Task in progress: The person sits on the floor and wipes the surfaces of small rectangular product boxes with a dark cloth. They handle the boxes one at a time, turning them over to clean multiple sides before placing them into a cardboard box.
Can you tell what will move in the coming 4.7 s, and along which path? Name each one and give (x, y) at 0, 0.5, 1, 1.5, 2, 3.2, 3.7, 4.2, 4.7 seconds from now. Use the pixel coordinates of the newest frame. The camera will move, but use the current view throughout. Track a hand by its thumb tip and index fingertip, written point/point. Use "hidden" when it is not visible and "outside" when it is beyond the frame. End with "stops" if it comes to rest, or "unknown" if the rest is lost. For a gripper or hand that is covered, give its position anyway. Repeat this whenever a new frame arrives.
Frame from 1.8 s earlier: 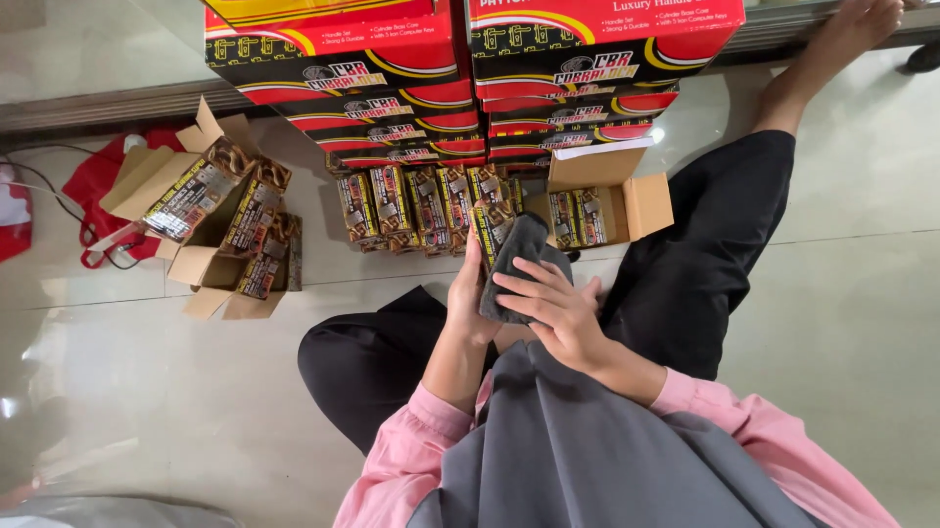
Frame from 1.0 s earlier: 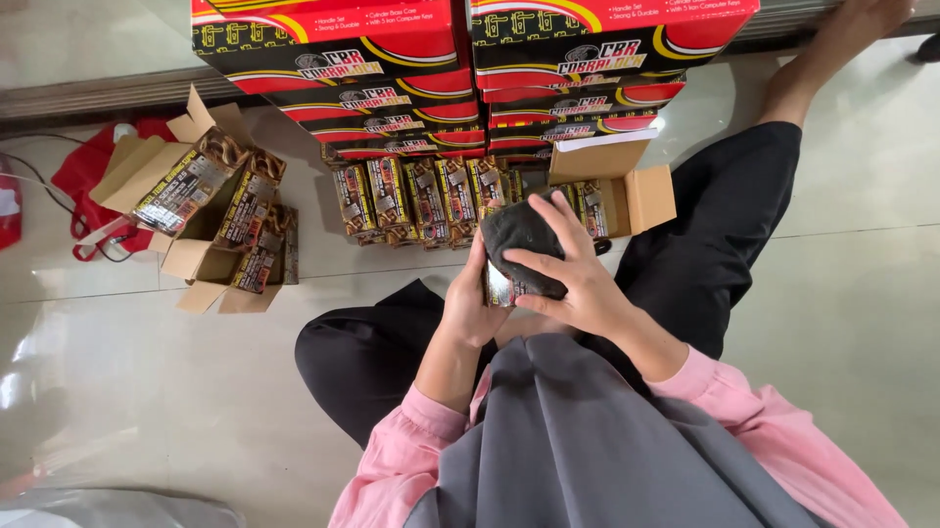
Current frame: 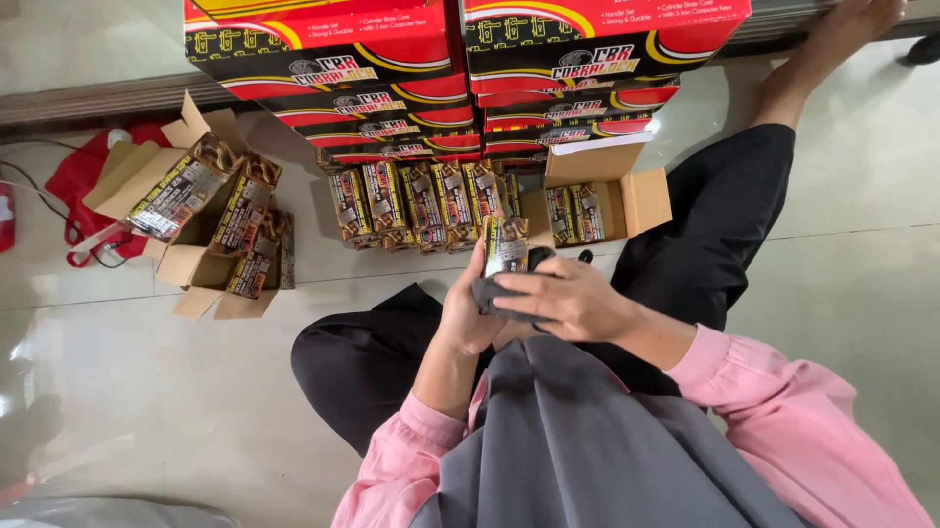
dark gray cloth: (510, 293) (507, 299) (506, 309) (507, 301) (544, 228) (511, 311) (513, 322) (544, 261) (556, 284)
small brown and yellow product box: (505, 258) (505, 260) (503, 264) (498, 264) (509, 279) (504, 268) (508, 271) (517, 300) (507, 291)
left hand: (478, 248)/(499, 228) (483, 245)/(514, 233) (483, 258)/(505, 239) (468, 246)/(493, 226) (500, 259)/(520, 257) (495, 249)/(527, 236) (490, 254)/(515, 240) (510, 268)/(531, 279) (499, 292)/(502, 264)
right hand: (518, 314)/(499, 303) (521, 314)/(495, 308) (514, 322)/(492, 316) (514, 320)/(491, 306) (545, 238)/(529, 218) (527, 326)/(503, 315) (528, 335)/(503, 324) (545, 258)/(527, 244) (538, 286)/(545, 249)

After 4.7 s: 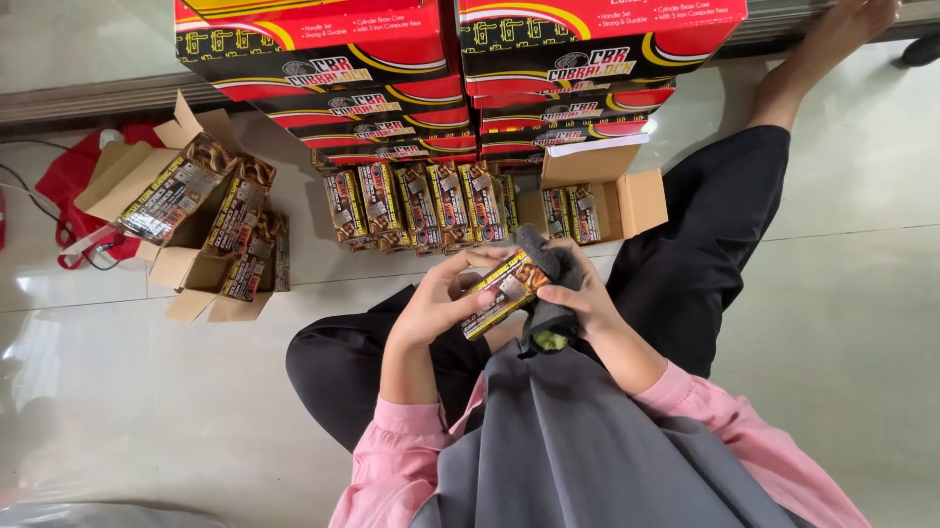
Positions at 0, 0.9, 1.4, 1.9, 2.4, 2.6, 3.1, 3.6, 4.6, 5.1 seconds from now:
dark gray cloth: (552, 286) (507, 316) (508, 299) (506, 303) (508, 309) (524, 287) (523, 309) (505, 337) (528, 267) (535, 275)
small brown and yellow product box: (504, 293) (487, 267) (491, 264) (493, 265) (492, 269) (491, 272) (492, 271) (495, 280) (500, 306) (502, 310)
left hand: (495, 295)/(499, 266) (461, 230)/(471, 230) (477, 233)/(489, 230) (479, 235)/(490, 233) (478, 239)/(486, 238) (478, 238)/(487, 237) (478, 238)/(494, 231) (474, 237)/(514, 235) (495, 251)/(518, 261) (500, 254)/(513, 258)
right hand: (534, 288)/(541, 251) (483, 343)/(495, 320) (504, 311)/(495, 298) (507, 318)/(498, 305) (506, 322)/(499, 312) (524, 300)/(512, 285) (518, 323)/(511, 312) (504, 345)/(497, 341) (516, 260)/(509, 254) (518, 258)/(512, 254)

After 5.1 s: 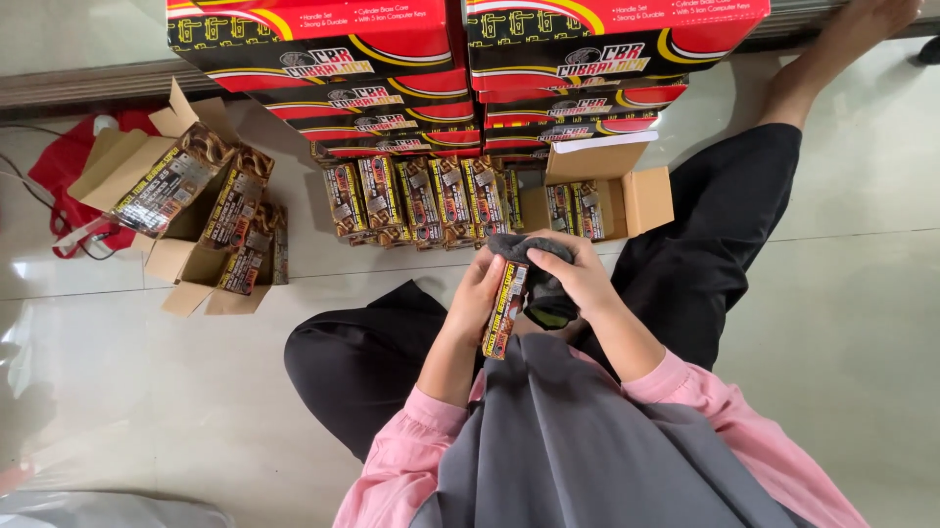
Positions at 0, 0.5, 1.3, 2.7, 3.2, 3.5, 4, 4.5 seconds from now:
dark gray cloth: (539, 271) (539, 268) (545, 264) (540, 274) (510, 316) (525, 257) (523, 242) (561, 344)
small brown and yellow product box: (504, 307) (503, 306) (509, 293) (494, 271) (501, 272) (505, 282) (509, 282) (529, 259)
left hand: (503, 249)/(516, 254) (503, 254)/(516, 240) (522, 260)/(520, 256) (470, 245)/(511, 250) (475, 248)/(526, 264) (488, 247)/(521, 265) (495, 249)/(525, 269) (521, 236)/(535, 227)
right hand: (522, 254)/(516, 249) (521, 252)/(516, 247) (529, 249)/(525, 236) (533, 283)/(522, 268) (514, 320)/(502, 316) (527, 262)/(517, 257) (524, 244)/(517, 235) (535, 350)/(548, 346)

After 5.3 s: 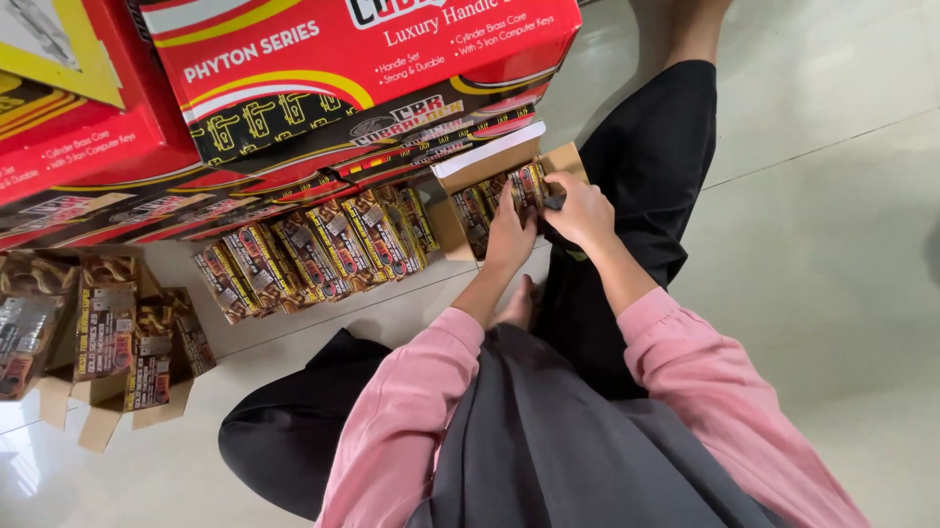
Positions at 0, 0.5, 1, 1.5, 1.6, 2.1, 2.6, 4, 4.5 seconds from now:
dark gray cloth: (557, 201) (552, 191) (544, 199) (594, 227) (594, 229) (592, 237) (590, 249) (395, 388) (424, 362)
small brown and yellow product box: (529, 191) (532, 193) (526, 189) (527, 181) (526, 183) (527, 183) (531, 192) (523, 215) (523, 215)
small brown and yellow product box: (305, 252) (305, 252) (305, 252) (305, 252) (305, 252) (305, 252) (305, 252) (317, 276) (369, 352)
left hand: (531, 216)/(508, 181) (536, 246)/(525, 222) (525, 246)/(516, 222) (540, 244)/(525, 207) (541, 247)/(526, 209) (544, 247)/(527, 204) (532, 260)/(528, 208) (346, 304)/(292, 298) (397, 380)/(369, 344)
right hand: (542, 207)/(546, 179) (548, 201)/(547, 178) (541, 201)/(548, 187) (544, 202)/(546, 181) (537, 215)/(541, 177) (533, 232)/(538, 206) (527, 241)/(538, 220) (354, 363)/(368, 375) (390, 340)/(420, 319)

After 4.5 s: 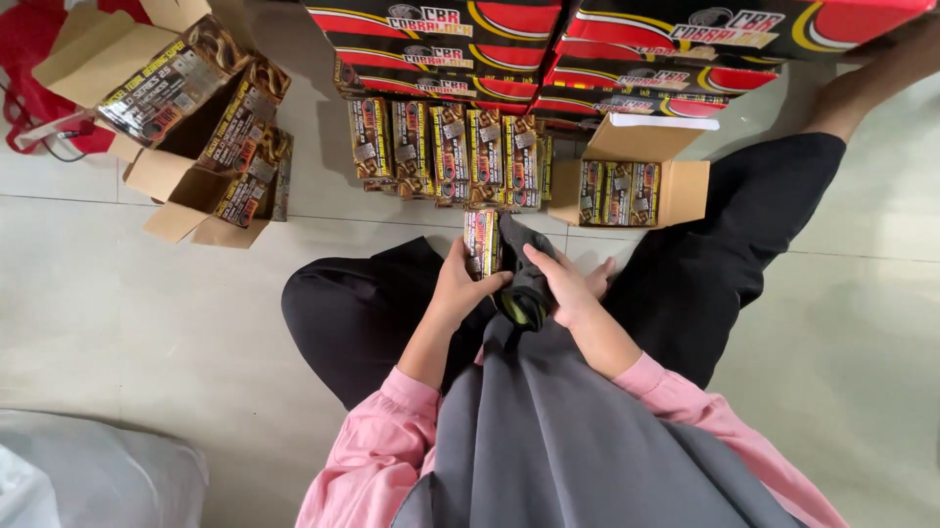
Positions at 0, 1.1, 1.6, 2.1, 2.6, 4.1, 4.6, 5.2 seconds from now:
dark gray cloth: (524, 276) (552, 256) (550, 252) (546, 254) (537, 277) (561, 263) (554, 256) (553, 252)
small brown and yellow product box: (482, 245) (529, 281) (526, 280) (525, 278) (525, 274) (523, 271) (520, 288) (529, 291)
left hand: (515, 273)/(485, 238) (510, 249)/(545, 259) (508, 251)/(542, 260) (511, 244)/(546, 261) (502, 249)/(539, 260) (504, 250)/(533, 248) (508, 256)/(524, 237) (519, 265)/(526, 239)
right hand: (515, 239)/(527, 240) (549, 259)/(539, 242) (552, 250)/(539, 237) (548, 251)/(531, 240) (543, 273)/(526, 264) (553, 257)/(545, 242) (555, 254)/(544, 239) (555, 248)/(542, 239)

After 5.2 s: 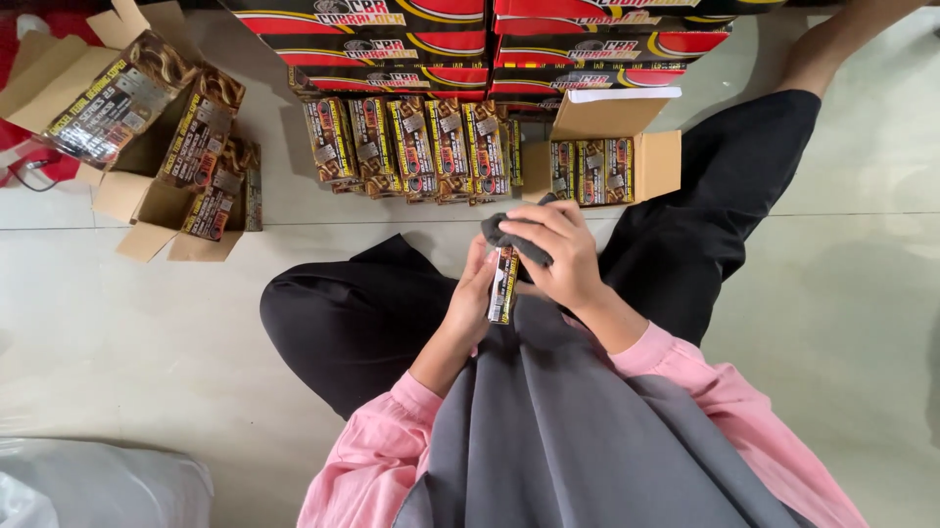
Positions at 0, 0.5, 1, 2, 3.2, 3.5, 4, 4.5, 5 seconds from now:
dark gray cloth: (515, 239) (507, 281) (504, 316) (548, 262) (529, 264) (542, 249) (522, 239) (509, 299) (504, 311)
small brown and yellow product box: (504, 280) (499, 274) (500, 262) (503, 283) (502, 279) (503, 269) (497, 278) (489, 267) (486, 261)
left hand: (491, 255)/(497, 228) (486, 251)/(496, 225) (485, 252)/(496, 225) (520, 306)/(512, 246) (508, 285)/(516, 249) (511, 277)/(509, 250) (477, 239)/(495, 244) (473, 238)/(505, 244) (469, 232)/(492, 248)
right hand: (517, 235)/(502, 227) (507, 280)/(493, 272) (500, 316)/(488, 308) (532, 236)/(527, 228) (515, 254)/(512, 245) (526, 237)/(524, 230) (511, 230)/(507, 215) (500, 301)/(492, 287) (496, 313)/(487, 301)

